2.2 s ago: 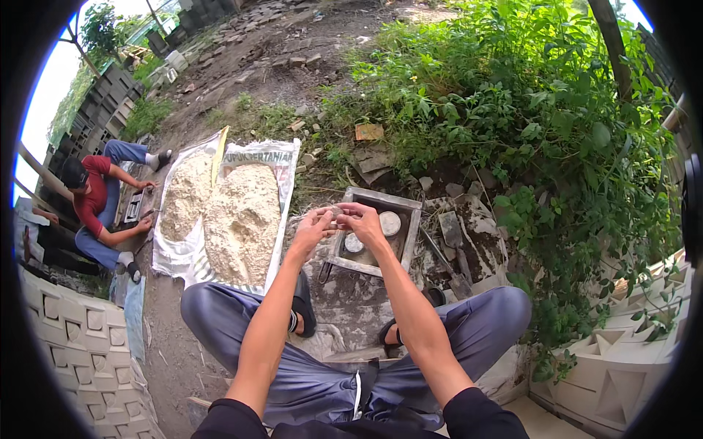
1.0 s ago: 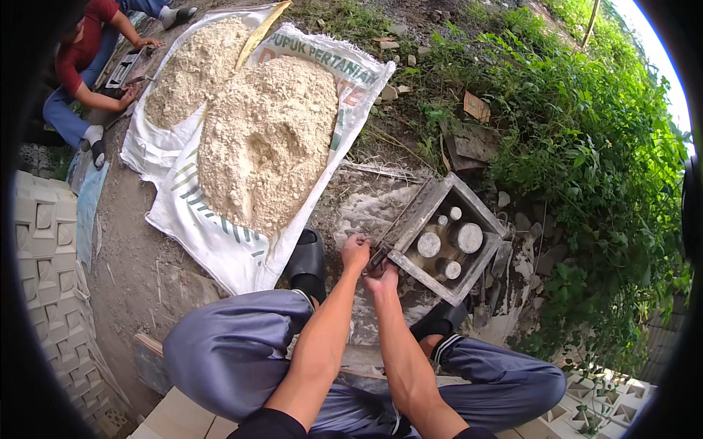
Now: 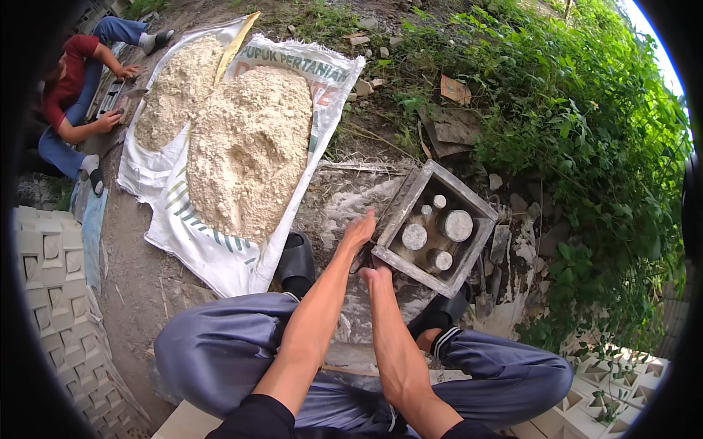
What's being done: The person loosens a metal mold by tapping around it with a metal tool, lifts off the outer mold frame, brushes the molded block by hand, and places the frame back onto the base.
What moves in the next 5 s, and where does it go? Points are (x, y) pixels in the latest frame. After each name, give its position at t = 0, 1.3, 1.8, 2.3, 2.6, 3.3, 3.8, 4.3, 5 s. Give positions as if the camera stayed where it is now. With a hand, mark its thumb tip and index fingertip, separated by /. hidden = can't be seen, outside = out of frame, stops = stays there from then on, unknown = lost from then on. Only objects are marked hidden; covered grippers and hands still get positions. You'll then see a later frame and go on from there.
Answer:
left hand: (372, 208)/(363, 223) (379, 203)/(373, 204) (400, 200)/(386, 193) (401, 201)/(389, 198) (394, 199)/(377, 202) (384, 202)/(369, 205) (395, 222)/(372, 206) (392, 216)/(370, 206) (400, 201)/(382, 196)
right hand: (382, 250)/(374, 242) (416, 283)/(415, 280) (460, 258)/(451, 259) (458, 255)/(449, 253) (461, 255)/(449, 249) (464, 247)/(442, 252) (477, 232)/(464, 229) (472, 212)/(461, 213) (470, 234)/(460, 237)

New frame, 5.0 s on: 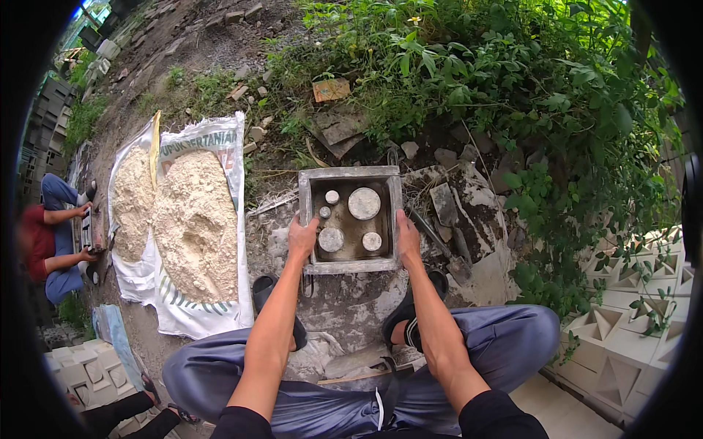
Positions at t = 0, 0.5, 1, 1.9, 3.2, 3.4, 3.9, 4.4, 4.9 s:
long metal tool with flat blade: (431, 233) (431, 233) (431, 233) (425, 229) (427, 227) (378, 230) (356, 246) (350, 249) (368, 264)
left hand: (316, 216)/(306, 217) (314, 230)/(308, 239) (305, 230)/(298, 234) (295, 229)/(294, 227) (303, 220)/(296, 222) (308, 224)/(301, 227) stops
right hand: (400, 212)/(400, 216) (401, 210)/(393, 215) (391, 211)/(391, 213) (420, 230)/(426, 217) (441, 185)/(422, 216) (380, 198)/(374, 224) (356, 204)/(354, 230) (352, 210)/(355, 237) (367, 232)/(374, 259)

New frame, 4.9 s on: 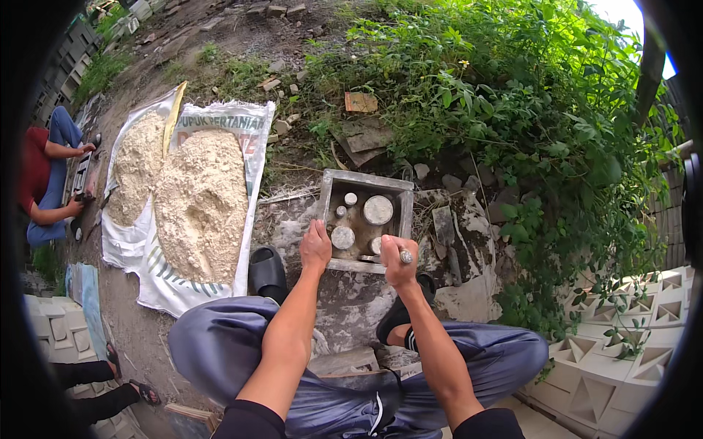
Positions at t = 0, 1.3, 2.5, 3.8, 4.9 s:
long metal tool with flat blade: (390, 258) (377, 253) (373, 253) (405, 252) (356, 257)
right hand: (390, 232)/(390, 258) (373, 233)/(375, 255) (364, 231)/(365, 255) (405, 232)/(408, 250) (353, 239)/(352, 257)

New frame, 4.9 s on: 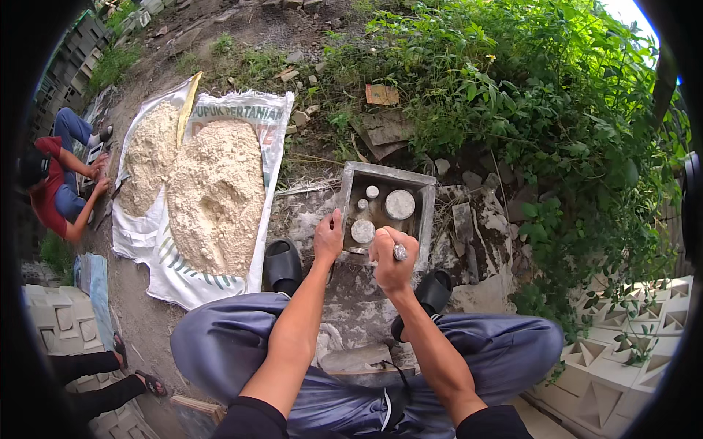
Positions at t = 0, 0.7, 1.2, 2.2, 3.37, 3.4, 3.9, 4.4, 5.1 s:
long metal tool with flat blade: (382, 252) (416, 250) (423, 252) (382, 257) (428, 249) (422, 248) (402, 246) (411, 249) (387, 256)
right hand: (379, 233)/(376, 252) (421, 225)/(419, 250) (432, 231)/(429, 254) (381, 241)/(380, 261) (435, 231)/(430, 250) (429, 232)/(425, 251) (405, 230)/(404, 250) (419, 230)/(415, 251) (389, 241)/(390, 260)

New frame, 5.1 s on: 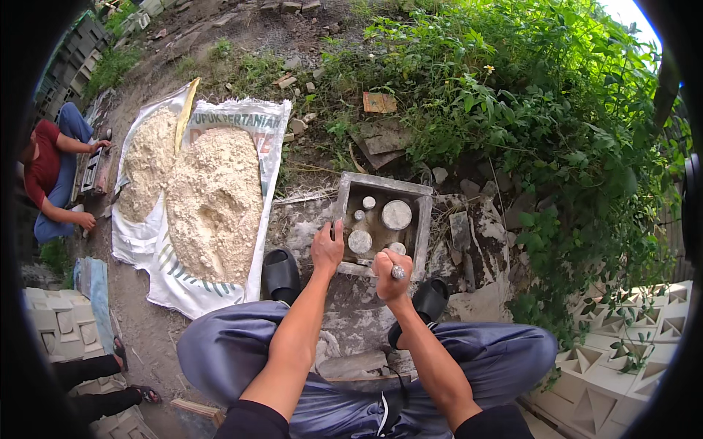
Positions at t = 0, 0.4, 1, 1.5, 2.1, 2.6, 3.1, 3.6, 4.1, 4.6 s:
long metal tool with flat blade: (382, 268) (381, 267) (411, 264) (423, 267) (406, 271) (395, 269) (414, 267) (416, 260) (434, 261) (433, 259)
right hand: (384, 254)/(385, 272) (381, 252)/(383, 270) (422, 243)/(416, 264) (431, 250)/(427, 269) (411, 259)/(407, 275) (404, 258)/(398, 274) (427, 249)/(421, 269) (434, 236)/(427, 261) (453, 240)/(447, 266) (444, 240)/(441, 263)

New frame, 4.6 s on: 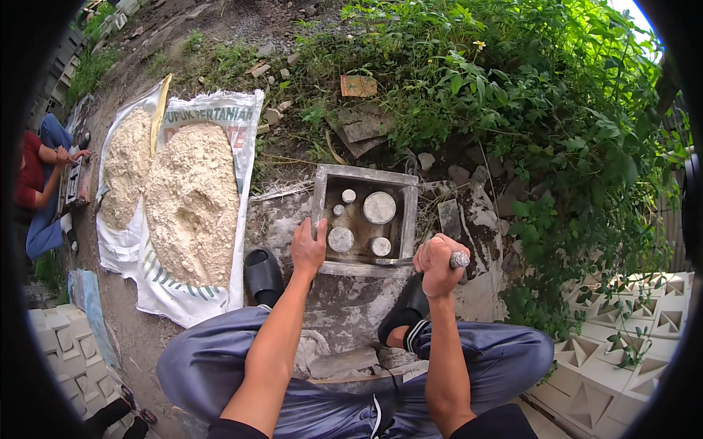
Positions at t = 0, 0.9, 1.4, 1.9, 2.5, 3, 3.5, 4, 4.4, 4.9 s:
long metal tool with flat blade: (421, 261) (392, 266) (367, 265) (359, 264) (340, 265) (344, 265) (379, 255) (399, 262) (395, 259) (384, 261)
left hand: (325, 222)/(310, 220) (326, 221)/(312, 217) (314, 220)/(316, 225) stops
right hand: (432, 241)/(430, 265) (395, 248)/(393, 268) (368, 249)/(371, 268) (357, 250)/(359, 269) (336, 242)/(339, 261) (339, 244)/(343, 262) (381, 229)/(382, 251) (406, 235)/(403, 258) (397, 237)/(398, 257) (393, 236)/(390, 259)

